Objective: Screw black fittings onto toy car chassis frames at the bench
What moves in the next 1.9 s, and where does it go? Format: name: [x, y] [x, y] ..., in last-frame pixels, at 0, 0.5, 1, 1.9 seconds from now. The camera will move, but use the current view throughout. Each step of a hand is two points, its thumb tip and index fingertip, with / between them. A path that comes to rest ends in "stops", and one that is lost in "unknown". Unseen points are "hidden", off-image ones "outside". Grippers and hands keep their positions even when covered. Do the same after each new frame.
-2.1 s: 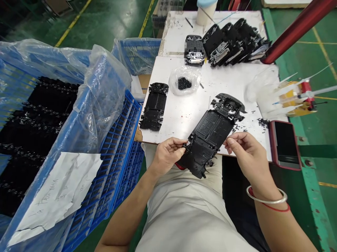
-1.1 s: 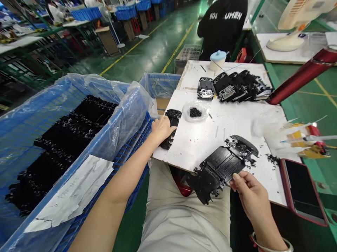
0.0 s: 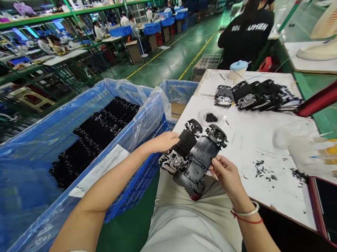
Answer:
black toy car chassis: [183, 146] [180, 164] [182, 167] [182, 168]
left hand: [178, 139]/[177, 147] [189, 151]/[189, 156] [192, 152]/[192, 158] [195, 158]/[190, 160]
right hand: [212, 160]/[211, 162] [207, 161]/[210, 165] [208, 163]/[211, 167] [205, 164]/[208, 169]

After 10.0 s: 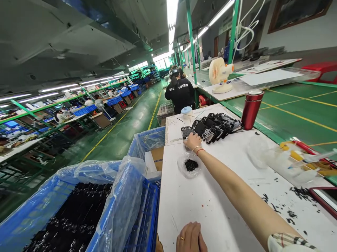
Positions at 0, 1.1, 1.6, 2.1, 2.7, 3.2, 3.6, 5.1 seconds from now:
black toy car chassis: [187, 134] [243, 244] [230, 243] [227, 235] [228, 227] [232, 220] [231, 219] [230, 216]
clear syringe with blue tip: [320, 157] [320, 157] [320, 157] [304, 153] [318, 152] [325, 248] outside outside
left hand: [196, 232]/[199, 225] outside [214, 248]/[230, 241] [216, 243]/[237, 239] [220, 236]/[242, 234] [222, 228]/[254, 233] [223, 230]/[263, 242] [223, 231]/[259, 242]
right hand: [185, 139]/[190, 135] outside [336, 178]/[330, 173] [290, 157]/[292, 164] [308, 163]/[306, 154] outside/[293, 233] outside outside

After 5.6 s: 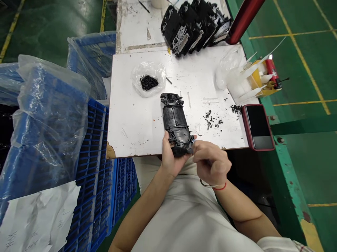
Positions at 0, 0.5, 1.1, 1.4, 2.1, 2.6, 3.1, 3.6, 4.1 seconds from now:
black toy car chassis: [176, 124] [181, 125] [183, 122] [183, 122] [182, 122] [182, 123] [185, 124] [183, 127] [177, 132]
clear syringe with blue tip: [197, 149] [269, 150] [227, 142] [222, 142] [219, 139] [214, 142] [230, 133] [278, 117] outside
left hand: [166, 131]/[187, 129] [173, 131]/[189, 131] [180, 132]/[192, 130] [180, 132]/[192, 131] [180, 132]/[191, 131] [180, 131]/[194, 130] [178, 130]/[191, 128] [177, 136]/[185, 132] [183, 158]/[170, 145]
right hand: [216, 163]/[193, 166] outside/[268, 159] [260, 129]/[236, 147] [252, 128]/[230, 145] [245, 124]/[226, 141] [238, 128]/[220, 151] [260, 116]/[252, 129] [331, 114]/[314, 117] outside

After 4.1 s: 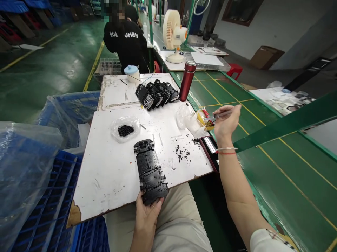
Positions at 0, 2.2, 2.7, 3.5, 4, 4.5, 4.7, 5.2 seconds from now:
black toy car chassis: [150, 172] [153, 165] [153, 165] [153, 165] [150, 163] [150, 167] stops
clear syringe with blue tip: [222, 115] hidden hidden [208, 115] stops
right hand: [243, 103]/[223, 111] [168, 190]/[163, 187] [164, 209]/[163, 209] [176, 186]/[175, 184] [170, 180]/[169, 178] [174, 180]/[172, 175] stops

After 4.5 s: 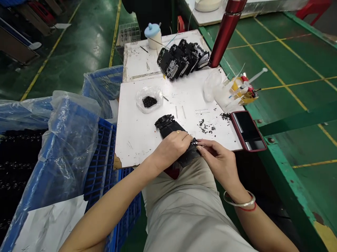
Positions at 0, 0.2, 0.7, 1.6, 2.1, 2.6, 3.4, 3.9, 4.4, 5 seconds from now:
black toy car chassis: [174, 136] [175, 137] [174, 138] [174, 136] [177, 143] [174, 143] [162, 152] [158, 155] [158, 154] [156, 151]
left hand: [187, 141]/[189, 142] [187, 140]/[188, 144] [188, 139]/[188, 143] [189, 142]/[188, 143] [168, 146]/[166, 139] [186, 167]/[177, 152] [152, 173]/[152, 162] [144, 171]/[147, 163] [144, 169]/[146, 163] [138, 163]/[142, 155]
right hand: [199, 148]/[197, 144] [199, 148]/[198, 144] [198, 147]/[198, 144] [197, 147]/[196, 145] [199, 149]/[199, 149] [199, 154]/[199, 154] [149, 104]/[150, 103] [144, 102]/[148, 99] [139, 97]/[142, 95] [139, 135]/[147, 134]

